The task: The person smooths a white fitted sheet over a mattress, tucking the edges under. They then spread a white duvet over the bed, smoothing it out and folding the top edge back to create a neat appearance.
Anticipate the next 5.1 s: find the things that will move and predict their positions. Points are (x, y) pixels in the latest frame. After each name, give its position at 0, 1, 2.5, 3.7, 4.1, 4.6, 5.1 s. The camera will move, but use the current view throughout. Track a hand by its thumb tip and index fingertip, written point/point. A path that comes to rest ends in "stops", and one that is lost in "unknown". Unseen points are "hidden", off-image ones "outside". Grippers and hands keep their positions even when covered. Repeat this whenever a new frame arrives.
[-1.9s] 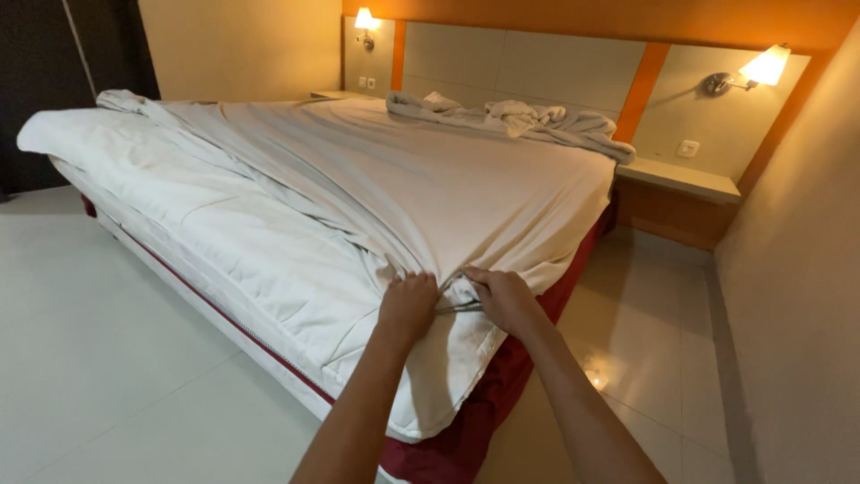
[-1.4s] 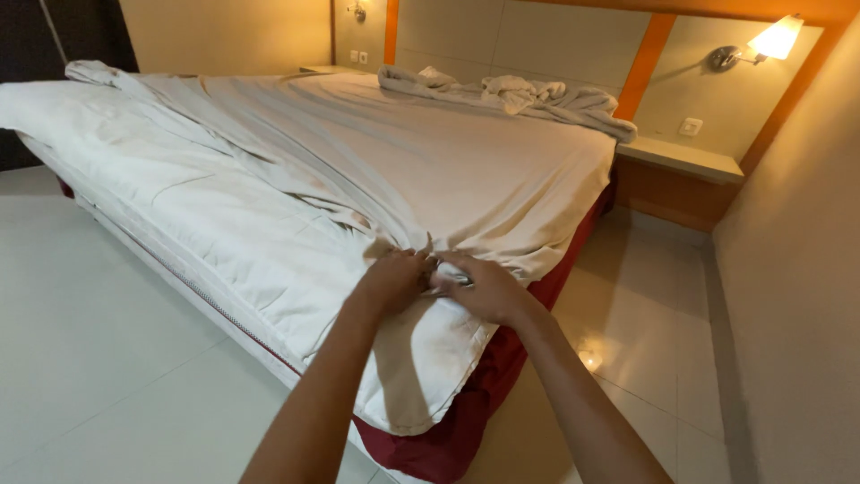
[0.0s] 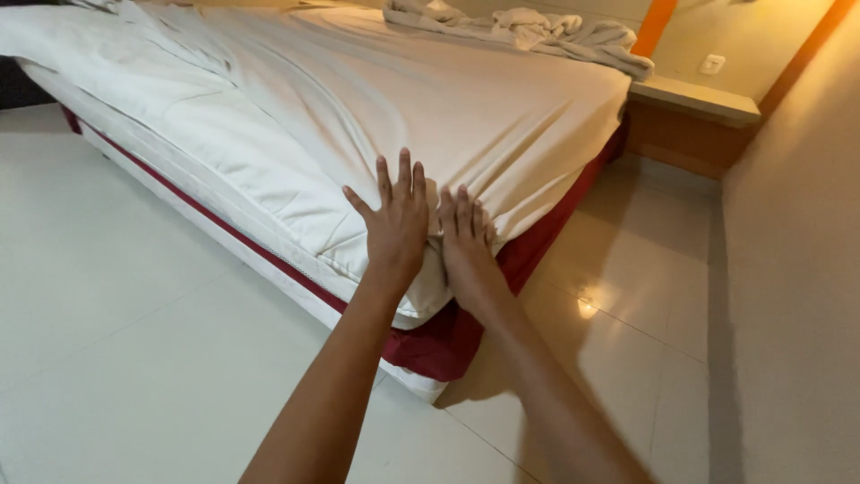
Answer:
white fitted sheet: (430, 101) (432, 180) (372, 193) (403, 200) (407, 202) (395, 198) (391, 170)
left hand: (411, 219)/(418, 165) (375, 410)/(395, 352) (400, 254)/(414, 212) (400, 301)/(411, 250) (374, 326)/(404, 273) (375, 352)/(400, 296) (509, 264)/(515, 214)
right hand: (456, 252)/(444, 190) (431, 413)/(419, 362) (409, 255)/(412, 214) (411, 319)/(422, 246) (443, 318)/(409, 268) (439, 346)/(407, 294) (528, 223)/(511, 196)

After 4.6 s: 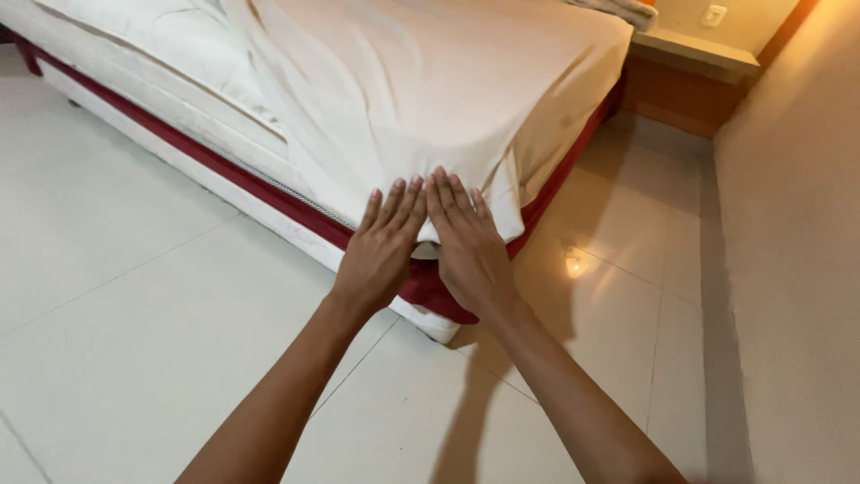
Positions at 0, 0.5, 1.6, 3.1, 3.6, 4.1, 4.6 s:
white fitted sheet: (423, 81) (420, 51) (458, 8) (514, 7) (447, 57) stops
left hand: (394, 240)/(421, 186) (529, 159)/(541, 106) (513, 153)/(507, 109) (533, 173)/(535, 136) (488, 54)/(464, 23) outside outside
right hand: (457, 234)/(430, 180) (552, 116)/(535, 94) (525, 145)/(535, 88) (557, 153)/(545, 124) (510, 40)/(504, 11) outside outside

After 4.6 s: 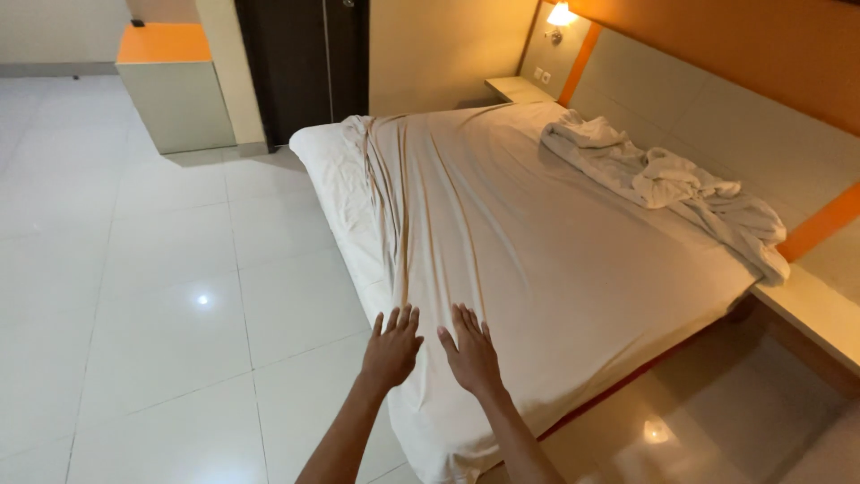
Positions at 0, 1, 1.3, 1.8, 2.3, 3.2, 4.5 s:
white fitted sheet: (537, 262) (537, 262) (537, 262) (537, 262) (537, 262) (537, 262) (471, 294)
left hand: (418, 341)/(413, 311) (390, 256)/(392, 232) (386, 232)/(392, 212) (394, 214)/(402, 198) (394, 184)/(406, 172) (418, 220)/(433, 213) (421, 237)/(434, 219)
right hand: (440, 329)/(456, 304) (409, 249)/(423, 234) (404, 226)/(421, 214) (408, 209)/(427, 199) (408, 183)/(429, 178) (428, 240)/(444, 235) (422, 235)/(442, 228)

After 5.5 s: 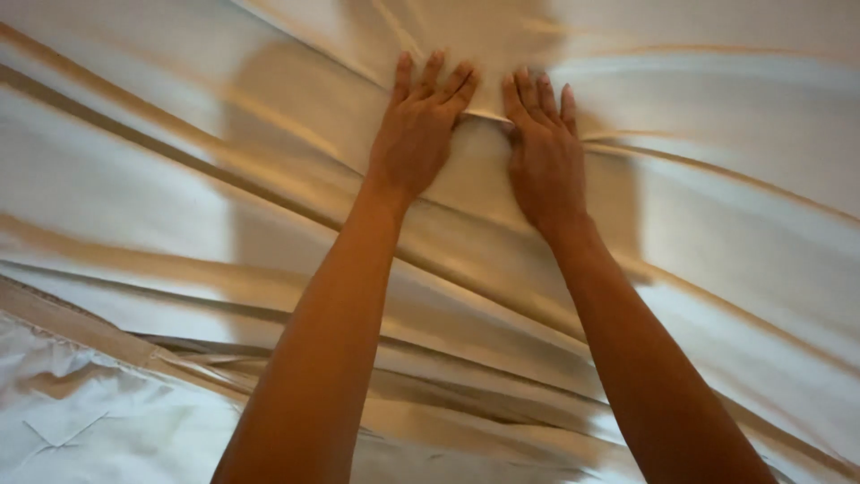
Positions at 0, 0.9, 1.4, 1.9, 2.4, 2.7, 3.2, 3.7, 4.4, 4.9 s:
white fitted sheet: (464, 175) (441, 174) (450, 127) (442, 120) (448, 125) (444, 129) (456, 143) (456, 157) (473, 196) (487, 219)
left hand: (460, 109)/(477, 69) (460, 162)/(454, 71) (434, 64)/outside (411, 27)/outside (450, 53)/outside (448, 52)/(460, 0) (464, 53)/(478, 1) (446, 132)/(470, 91) (482, 240)/(484, 170) (480, 247)/(506, 177)
right hand: (514, 124)/(510, 76) (439, 171)/(480, 82) (465, 80)/(481, 7) (446, 62)/outside (476, 49)/(478, 16) (462, 76)/outside (482, 63)/(483, 5) (495, 151)/(483, 103) (460, 257)/(498, 174) (519, 256)/(505, 215)

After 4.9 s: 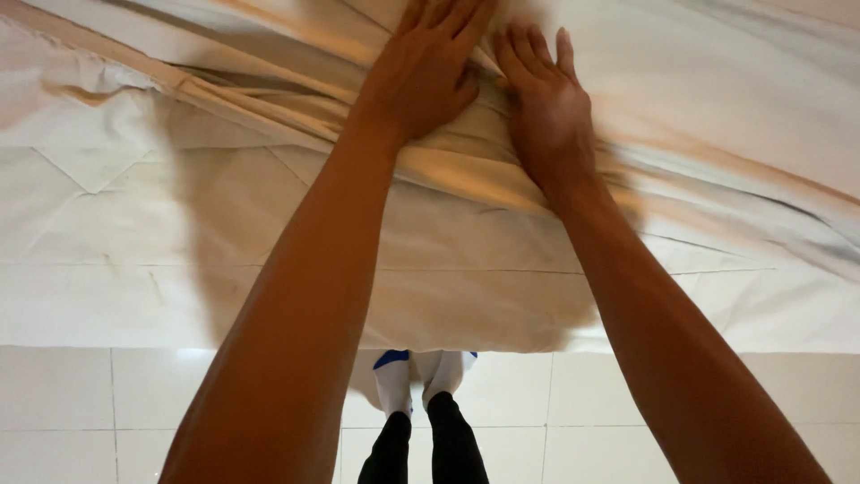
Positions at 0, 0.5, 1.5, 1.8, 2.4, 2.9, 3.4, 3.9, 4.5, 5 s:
white fitted sheet: (490, 87) (497, 108) (523, 115) (513, 102) (542, 172) (638, 231) (603, 230) (420, 100) outside outside
left hand: (475, 72)/outside (474, 113)/(494, 66) (506, 140)/(498, 52) (483, 153)/(487, 98) (447, 293)/(469, 253) (454, 364)/(492, 329) (458, 361)/(461, 317) (206, 200)/(212, 148) outside outside
right hand: (515, 82)/(500, 32) (514, 155)/(508, 111) (509, 141)/(572, 71) (513, 159)/(523, 110) (520, 317)/(501, 269) (528, 370)/(517, 334) (482, 382)/(495, 334) (239, 216)/(251, 143) (12, 6)/outside outside

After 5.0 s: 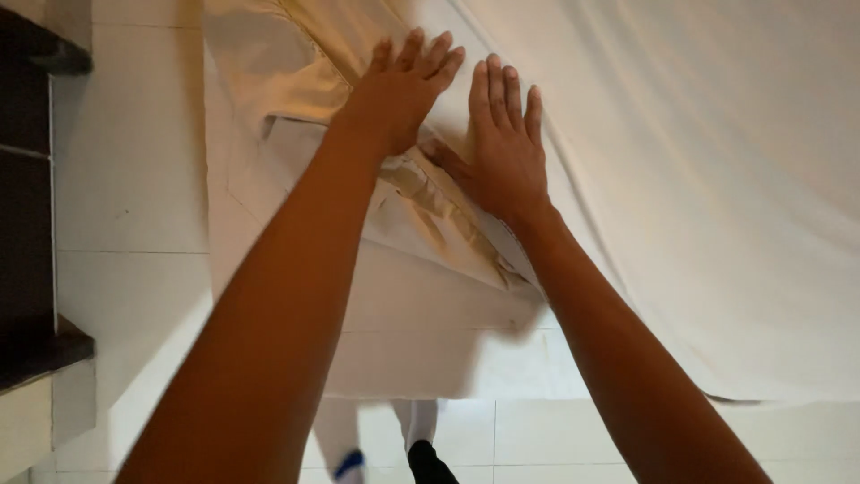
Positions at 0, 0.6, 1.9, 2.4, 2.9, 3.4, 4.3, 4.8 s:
white fitted sheet: (618, 161) (648, 147) (663, 169) (695, 203) (698, 210) (679, 193) (633, 205) (662, 219)
left hand: (415, 105)/(459, 39) (431, 125)/(483, 42) (453, 138)/(489, 99) (478, 131)/(508, 77) (481, 122)/(500, 97) (452, 149)/(502, 123) (437, 175)/(494, 121) (504, 136)/(486, 136)
right hand: (427, 147)/(487, 65) (470, 124)/(469, 74) (504, 173)/(512, 140) (494, 174)/(568, 79) (508, 146)/(523, 92) (512, 194)/(526, 146) (495, 196)/(517, 156) (559, 167)/(558, 180)

